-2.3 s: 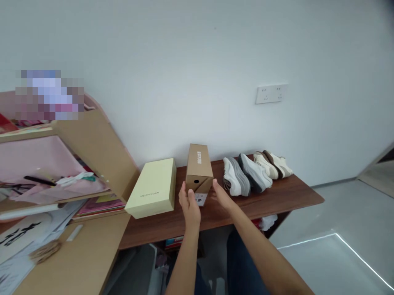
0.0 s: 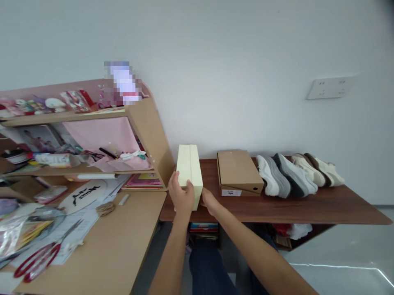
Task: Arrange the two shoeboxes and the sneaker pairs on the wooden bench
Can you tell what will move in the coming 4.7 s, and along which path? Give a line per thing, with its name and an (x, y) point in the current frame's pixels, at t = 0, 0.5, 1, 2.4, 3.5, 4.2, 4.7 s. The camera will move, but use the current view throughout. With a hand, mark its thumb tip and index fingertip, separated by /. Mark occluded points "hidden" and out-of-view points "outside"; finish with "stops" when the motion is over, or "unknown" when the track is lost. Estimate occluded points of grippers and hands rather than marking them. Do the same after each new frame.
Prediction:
left hand: (188, 181)/(180, 172) (210, 191)/(208, 179) (170, 185)/(171, 182) (233, 194)/(230, 178) unknown
right hand: (199, 185)/(193, 185) (206, 189)/(204, 186) (200, 187)/(204, 180) (243, 187)/(241, 177) (196, 179)/(205, 169) stops

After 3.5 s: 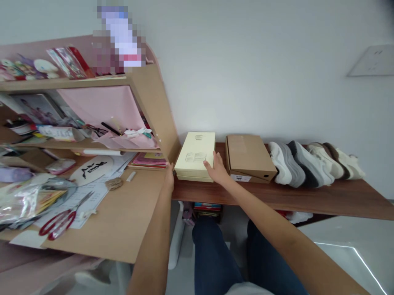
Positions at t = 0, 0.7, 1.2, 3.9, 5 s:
right hand: (204, 161)/(213, 152) (203, 162)/(214, 155) (206, 162)/(216, 153) (210, 160)/(206, 160) (234, 154)/(236, 146)

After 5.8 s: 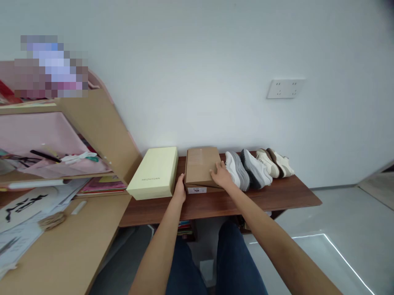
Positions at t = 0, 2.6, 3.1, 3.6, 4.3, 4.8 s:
brown cardboard shoebox: (204, 169) (200, 161) (197, 167) stops
left hand: (184, 174)/(190, 173) (184, 172)/(186, 173) (183, 170)/(184, 172) (183, 171)/(179, 169) (236, 184)/(230, 172) (238, 185)/(233, 180)
right hand: (211, 172)/(216, 164) (217, 158)/(216, 155) (214, 172)/(212, 166) (210, 173)/(210, 166) (267, 170)/(266, 164) (265, 181)/(264, 180)

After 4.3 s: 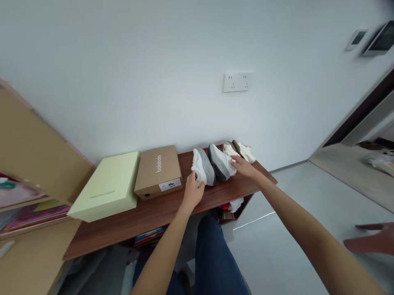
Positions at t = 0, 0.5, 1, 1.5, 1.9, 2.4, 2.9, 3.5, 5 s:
white sneaker with grey sole: (203, 166) (203, 167) (194, 161) (191, 160) (190, 160) (190, 160) stops
white sneaker with grey sole: (222, 162) (221, 162) (216, 157) (212, 155) (208, 156) (207, 156) (211, 155) stops
cream sneaker with brown sole: (245, 152) (245, 152) (245, 152) (245, 152) (245, 152) (245, 152) (242, 152) (242, 152) (237, 149)
left hand: (201, 182)/(195, 170) (205, 182)/(201, 177) (200, 174)/(198, 169) (198, 174)/(198, 169) (197, 174)/(197, 170) (198, 174)/(197, 169) (227, 162)/(224, 152) (230, 167)/(226, 162) (231, 162)/(231, 157)
right hand: (230, 163)/(230, 157) (230, 173)/(229, 172) (225, 166)/(223, 161) (216, 166)/(214, 162) (212, 167)/(210, 164) (211, 167)/(208, 164) (244, 150)/(242, 144) (250, 159)/(249, 158) (242, 158)/(240, 155)

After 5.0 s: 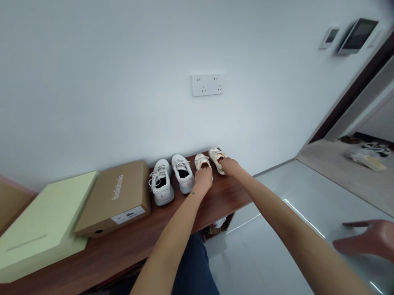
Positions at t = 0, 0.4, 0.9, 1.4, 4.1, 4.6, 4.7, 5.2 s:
brown cardboard shoebox: (116, 197) (116, 197) (116, 197) (116, 197) (111, 201) (118, 202) (119, 204) (121, 209)
left hand: (209, 176)/(210, 170) (209, 177)/(210, 170) (210, 183)/(209, 175) (207, 252)/(210, 260) (62, 248)/(68, 229) unknown
right hand: (222, 170)/(220, 166) (222, 171)/(220, 167) (225, 175)/(223, 171) (237, 228)/(232, 225) (103, 222)/(108, 210) (124, 225)/(133, 207) (126, 230)/(136, 212) (160, 206)/(146, 214)

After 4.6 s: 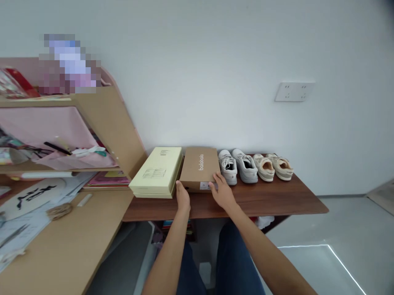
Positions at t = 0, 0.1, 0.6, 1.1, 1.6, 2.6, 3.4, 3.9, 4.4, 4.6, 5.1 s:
white sneaker with grey sole: (245, 166) (245, 166) (245, 166) (245, 166) (243, 164) (253, 170) stops
cream sneaker with brown sole: (264, 167) (264, 167) (264, 167) (264, 167) (264, 167) (264, 167) (284, 163) (278, 169) stops
cream sneaker with brown sole: (281, 166) (281, 166) (281, 166) (281, 166) (281, 166) (281, 165) (298, 164) (296, 166) (293, 169) stops
right hand: (211, 184)/(212, 176) (214, 188)/(214, 180) (234, 182)/(219, 185) (236, 182)/(235, 177) (247, 178)/(247, 168) (280, 175)/(279, 173) (311, 169)/(309, 171) unknown

